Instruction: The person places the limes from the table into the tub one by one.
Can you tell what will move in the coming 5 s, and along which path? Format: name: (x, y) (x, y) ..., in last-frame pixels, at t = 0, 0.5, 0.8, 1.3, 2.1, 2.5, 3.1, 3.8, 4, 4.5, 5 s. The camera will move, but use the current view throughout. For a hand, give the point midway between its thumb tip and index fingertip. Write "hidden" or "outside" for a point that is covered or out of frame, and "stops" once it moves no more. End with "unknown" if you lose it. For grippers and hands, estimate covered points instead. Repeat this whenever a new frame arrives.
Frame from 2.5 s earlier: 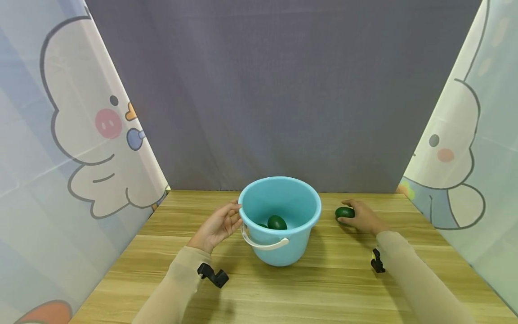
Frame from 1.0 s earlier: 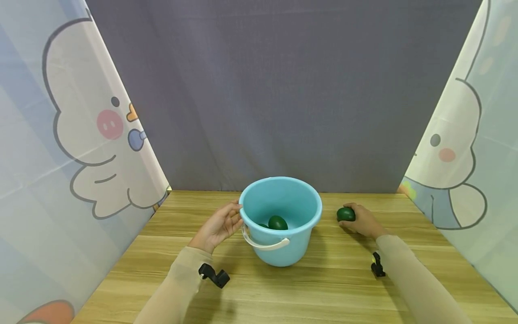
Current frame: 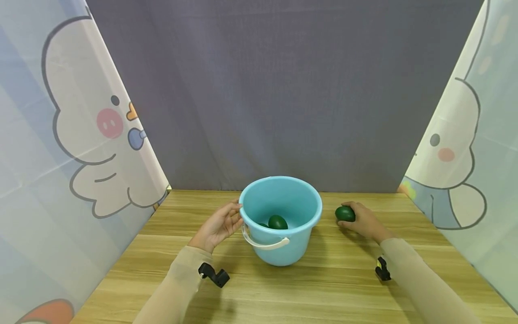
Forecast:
dark green lime: (346, 214) (345, 212) (345, 210) (345, 206) (342, 200) (341, 198) (338, 194) (336, 191) (336, 190) (333, 188) (329, 187)
right hand: (343, 215) (343, 213) (343, 212) (343, 208) (339, 202) (338, 200) (335, 196) (333, 194) (333, 192) (330, 191) (324, 190)

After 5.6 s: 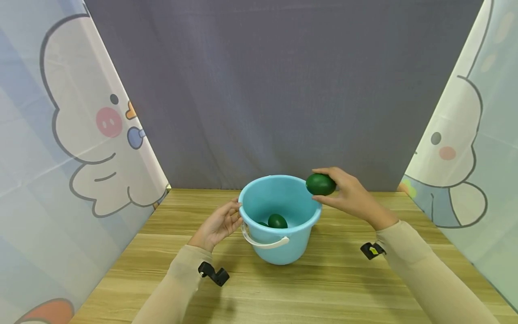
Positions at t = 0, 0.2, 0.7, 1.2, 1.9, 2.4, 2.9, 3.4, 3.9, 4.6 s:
dark green lime: (321, 184) (318, 184) (313, 185) (309, 186) (298, 187) (295, 189) (266, 216) stops
right hand: (317, 188) (314, 188) (309, 189) (304, 189) (292, 190) (289, 192) (290, 194) (293, 195) (298, 196) (307, 200)

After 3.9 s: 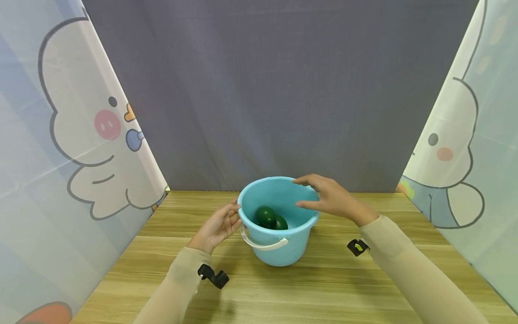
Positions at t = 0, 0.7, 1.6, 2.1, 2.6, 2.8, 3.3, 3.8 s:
right hand: (297, 197) (306, 201) (318, 204) (325, 208) (328, 210) (331, 212) (332, 217) (332, 221)

